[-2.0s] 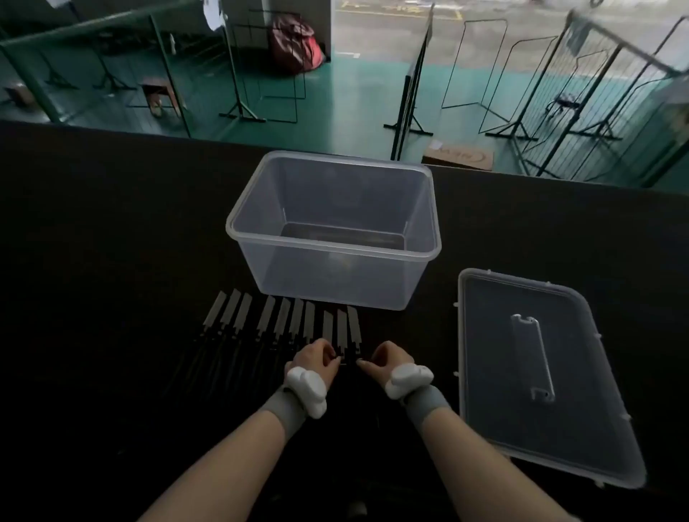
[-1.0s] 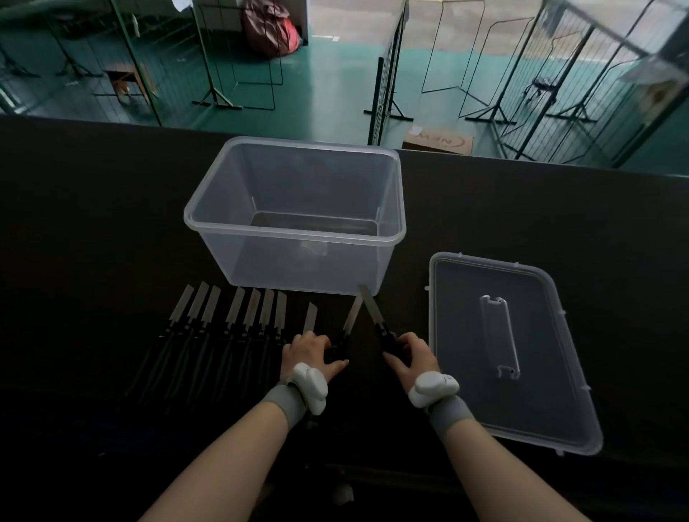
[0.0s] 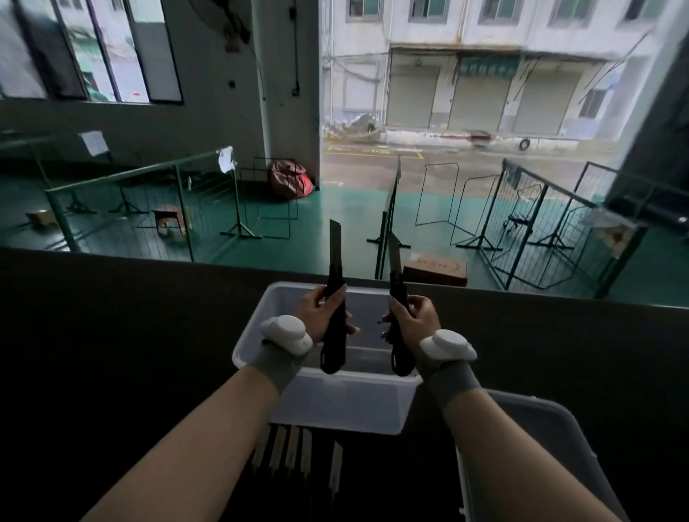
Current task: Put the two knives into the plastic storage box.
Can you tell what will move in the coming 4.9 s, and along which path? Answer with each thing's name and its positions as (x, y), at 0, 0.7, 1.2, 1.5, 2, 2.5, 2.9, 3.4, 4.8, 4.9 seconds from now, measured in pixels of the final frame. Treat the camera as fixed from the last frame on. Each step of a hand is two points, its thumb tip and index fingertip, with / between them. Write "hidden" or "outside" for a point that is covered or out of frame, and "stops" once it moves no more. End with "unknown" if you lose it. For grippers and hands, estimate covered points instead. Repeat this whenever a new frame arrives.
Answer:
black utility knife: (398, 307) (330, 274) (313, 288) (310, 298) (303, 303) (310, 304) (304, 307) (310, 315) (326, 285) (325, 284)
black utility knife: (335, 298) (276, 273) (260, 282) (250, 289) (249, 298) (244, 289) (242, 299) (250, 308) (270, 275) (271, 276)
left hand: (346, 288)/(346, 300) (281, 265)/(290, 280) (261, 258)/(270, 295) (258, 266)/(260, 303) (259, 285)/(262, 301) (246, 281)/(260, 293) (250, 279)/(248, 312) (264, 301)/(264, 311) (283, 280)/(288, 287) (283, 280)/(288, 286)
right hand: (391, 299)/(400, 300) (325, 267)/(318, 280) (313, 265)/(302, 298) (311, 269)/(296, 314) (302, 289)/(287, 308) (310, 290)/(300, 304) (308, 287)/(292, 320) (311, 304)/(299, 314) (321, 286)/(312, 287) (318, 286)/(311, 284)

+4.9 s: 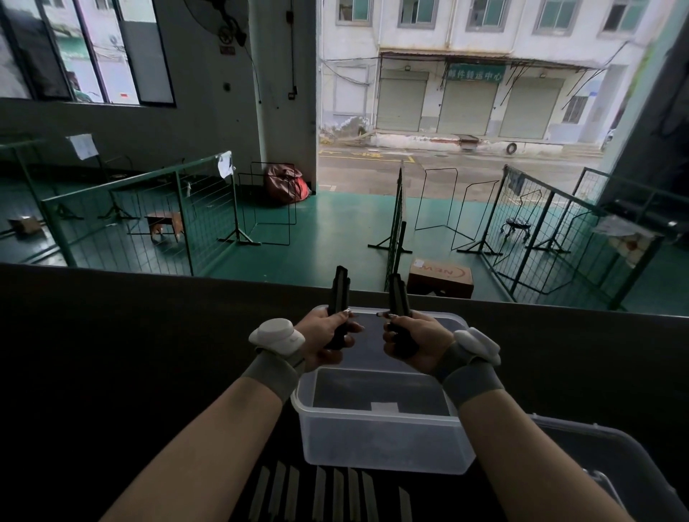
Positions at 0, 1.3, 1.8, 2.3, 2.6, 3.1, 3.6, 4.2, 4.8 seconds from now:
black utility knife: (401, 316) (391, 364) (377, 386) (366, 393) (368, 392) (349, 389) (335, 388) (341, 388) (341, 388)
black utility knife: (339, 308) (355, 365) (347, 379) (339, 393) (338, 401) (337, 392) (325, 391) (330, 388) (330, 388)
left hand: (350, 311)/(354, 318) (364, 359)/(353, 369) unknown
right hand: (389, 317)/(383, 316) (374, 354)/(386, 371) (367, 374)/(380, 392) (364, 379)/(375, 385) (363, 386)/(375, 388) (344, 379)/(354, 396) (328, 378)/(338, 388) (354, 328)/(361, 346) (407, 323)/(407, 350)

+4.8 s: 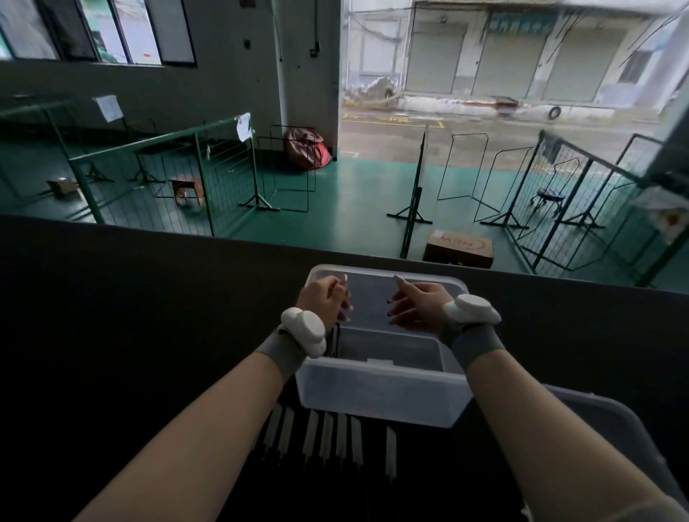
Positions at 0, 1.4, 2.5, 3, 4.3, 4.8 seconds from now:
black utility knife: (392, 484) (421, 498) (522, 380) (469, 327) (353, 286) (342, 290)
black utility knife: (357, 474) (373, 484) (433, 372) (399, 316) (293, 270) (276, 285)
left hand: (341, 276)/(346, 293) (377, 494)/(349, 473) (429, 377)/(417, 371) (394, 301)/(392, 311) (308, 248)/(302, 295) (291, 273)/(300, 289)
right hand: (395, 275)/(392, 301) (408, 504)/(426, 496) (497, 365)/(506, 358) (454, 295)/(446, 309) (358, 254)/(347, 297) (350, 275)/(337, 288)

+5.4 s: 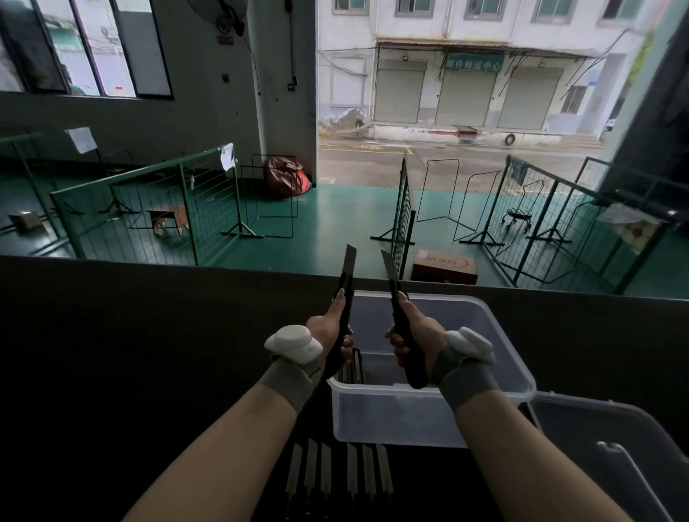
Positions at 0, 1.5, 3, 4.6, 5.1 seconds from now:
black utility knife: (404, 321) (415, 308) (432, 295) (400, 377) (390, 382)
black utility knife: (341, 313) (357, 303) (385, 291) hidden hidden
left hand: (345, 289)/(349, 330) (358, 292)/(369, 314) (394, 296)/(397, 300) unknown
right hand: (399, 295)/(389, 332) (412, 290)/(401, 314) (422, 302)/(419, 297) (405, 369)/(396, 367) (386, 371)/(398, 380)

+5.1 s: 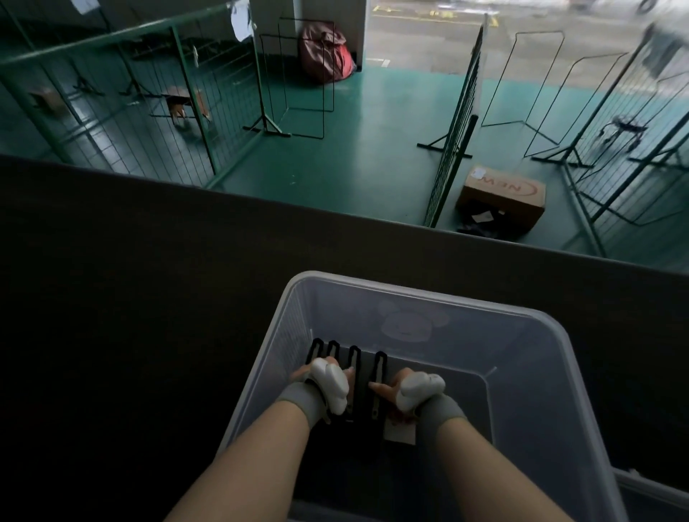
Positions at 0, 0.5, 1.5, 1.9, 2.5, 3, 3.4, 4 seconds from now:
black utility knife: outside outside outside outside outside outside outside (502, 520)
right hand: (371, 385)/(391, 392) (385, 366)/(393, 373) (382, 480)/outside outside outside outside outside outside

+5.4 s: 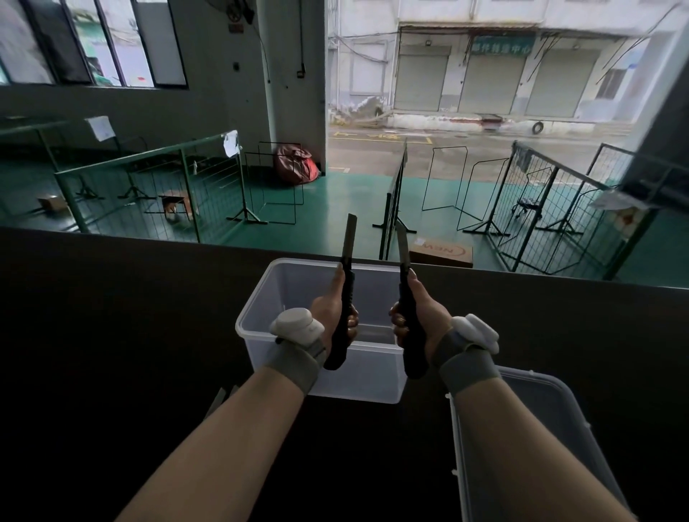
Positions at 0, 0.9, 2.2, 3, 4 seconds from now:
black utility knife: (409, 301) (404, 280) (405, 277) (409, 273) (382, 275)
black utility knife: (343, 293) (353, 278) (340, 268) (350, 269) (314, 270)
left hand: (345, 264)/(349, 310) (355, 253)/(356, 298) (344, 257)/(356, 281) (347, 254)/(357, 280) (319, 263)/(325, 285)
right hand: (405, 271)/(393, 311) (403, 251)/(387, 292) (402, 268)/(391, 280) (408, 254)/(397, 284) (381, 267)/(369, 280)

